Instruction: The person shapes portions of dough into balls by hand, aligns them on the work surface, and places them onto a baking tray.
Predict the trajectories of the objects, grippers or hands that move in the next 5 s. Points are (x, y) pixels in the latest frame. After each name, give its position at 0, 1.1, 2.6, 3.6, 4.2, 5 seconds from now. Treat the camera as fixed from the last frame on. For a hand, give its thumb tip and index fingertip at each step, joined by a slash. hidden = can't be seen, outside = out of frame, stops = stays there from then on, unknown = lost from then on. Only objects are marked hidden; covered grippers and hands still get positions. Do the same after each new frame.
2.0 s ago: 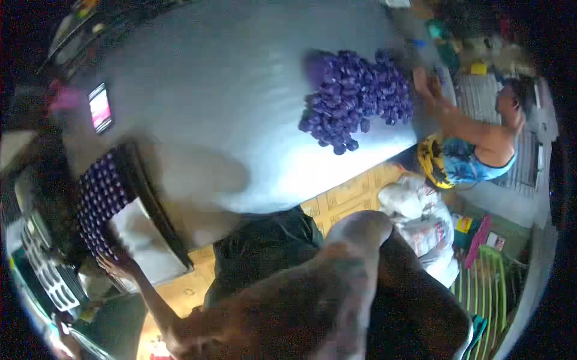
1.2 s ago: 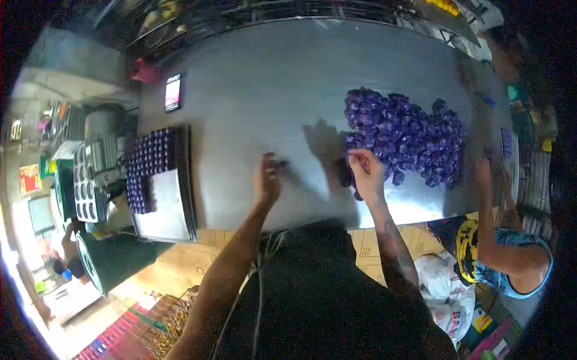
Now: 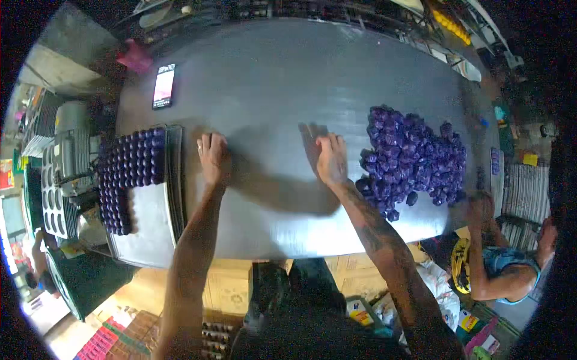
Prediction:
purple dough ball: hidden (253, 141) (278, 137) stops
purple dough ball: hidden (301, 141) (288, 136) stops
purple dough ball: hidden hidden (258, 229) hidden hidden (265, 170)
purple dough ball: hidden hidden (327, 215) hidden hidden (300, 166)
left hand: (228, 170)/(224, 155) (257, 148)/(255, 136) (261, 228)/(256, 213) (231, 170)/(228, 156) (242, 109)/(237, 99) (265, 171)/(264, 157)
right hand: (321, 162)/(316, 157) (304, 148)/(302, 134) (323, 217)/(324, 212) (330, 159)/(327, 154) (319, 125)/(316, 123) (301, 169)/(300, 154)

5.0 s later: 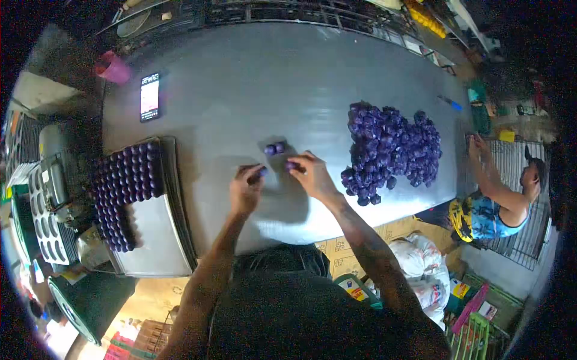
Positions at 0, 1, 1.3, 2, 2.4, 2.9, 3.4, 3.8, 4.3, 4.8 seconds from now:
purple dough ball: (261, 172) (267, 145) stops
purple dough ball: (291, 166) (278, 143) stops
purple dough ball: hidden hidden hidden hidden hidden hidden hidden (237, 139) (267, 156) (267, 156)
purple dough ball: hidden hidden (406, 129) hidden hidden hidden hidden (300, 134) (278, 157) (278, 157)
left hand: (261, 173)/(258, 161) (296, 136)/(294, 128) (369, 117)/(372, 109) (233, 197)/(224, 182) (234, 178)/(230, 166) (217, 153)/(213, 140) (229, 120)/(224, 109) (243, 146)/(240, 137) (237, 159)/(237, 151) (131, 113)/(132, 115)
right hand: (293, 168)/(291, 155) (372, 131)/(375, 119) (401, 131)/(402, 128) (311, 189)/(307, 183) (314, 176)/(309, 173) (311, 130)/(307, 129) (294, 110)/(289, 103) (302, 143)/(301, 127) (300, 177)/(315, 157) (312, 185)/(325, 170)

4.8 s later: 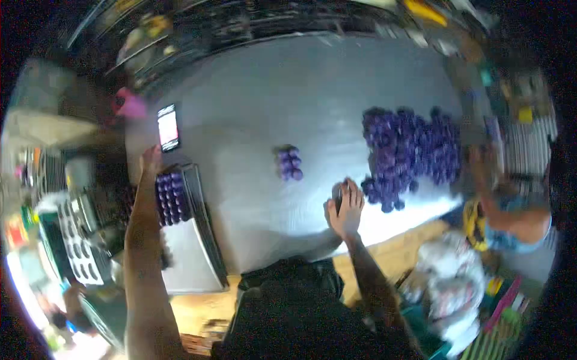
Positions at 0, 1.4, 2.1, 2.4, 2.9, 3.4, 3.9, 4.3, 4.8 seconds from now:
left hand: (153, 143)/(154, 145) (157, 143)/(157, 143) (170, 139)/(168, 138) (171, 138)/(166, 137) (162, 140)/(161, 141) (168, 138)/(162, 136) (163, 139)/(162, 144) (165, 137)/(162, 140) (167, 133)/(159, 132)

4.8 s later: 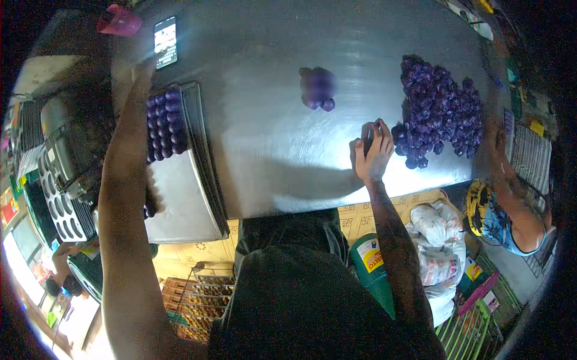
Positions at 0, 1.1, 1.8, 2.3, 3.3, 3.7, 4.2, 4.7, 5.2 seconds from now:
left hand: (163, 51)/(152, 52) (156, 59)/(154, 62) (161, 52)/(155, 56) (160, 49)/(151, 49) (165, 58)/(159, 57) (163, 57)/(159, 61) (155, 57)/(154, 63) (162, 54)/(156, 56) (156, 59)/(155, 64)

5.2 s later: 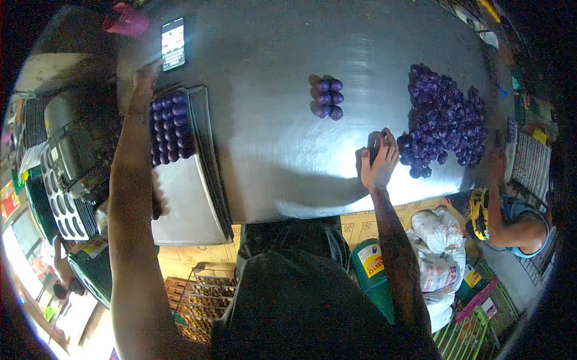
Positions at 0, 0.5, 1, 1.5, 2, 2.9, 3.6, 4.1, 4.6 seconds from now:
left hand: (163, 61)/(162, 65) (166, 61)/(162, 61) (167, 62)/(162, 61) (164, 60)/(162, 65) (167, 57)/(164, 59) (166, 53)/(159, 52) (168, 55)/(155, 58) stops

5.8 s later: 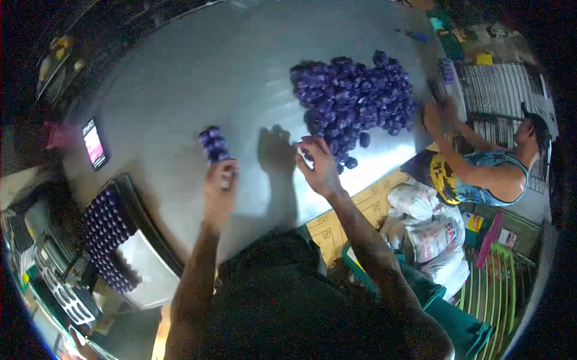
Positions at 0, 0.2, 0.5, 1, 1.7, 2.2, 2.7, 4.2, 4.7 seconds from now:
purple dough ball: hidden hidden hidden hidden hidden hidden hidden (192, 175) (216, 172)
purple dough ball: hidden hidden (347, 146) hidden hidden hidden hidden (239, 148) (229, 170)
left hand: (236, 172)/(235, 162) (295, 132)/(295, 121) (349, 99)/(350, 90) (209, 250)/(201, 244) (193, 220)/(189, 213) (175, 180)/(169, 169) (179, 168)/(181, 161) (200, 179)/(191, 167) (217, 179)/(208, 169)
right hand: (301, 159)/(302, 144) (335, 113)/(335, 103) (336, 147)/(340, 142) (316, 204)/(311, 200) (291, 178)/(284, 175) (256, 141)/(250, 138) (261, 143)/(258, 141) (240, 159)/(236, 147) (236, 180)/(230, 167)

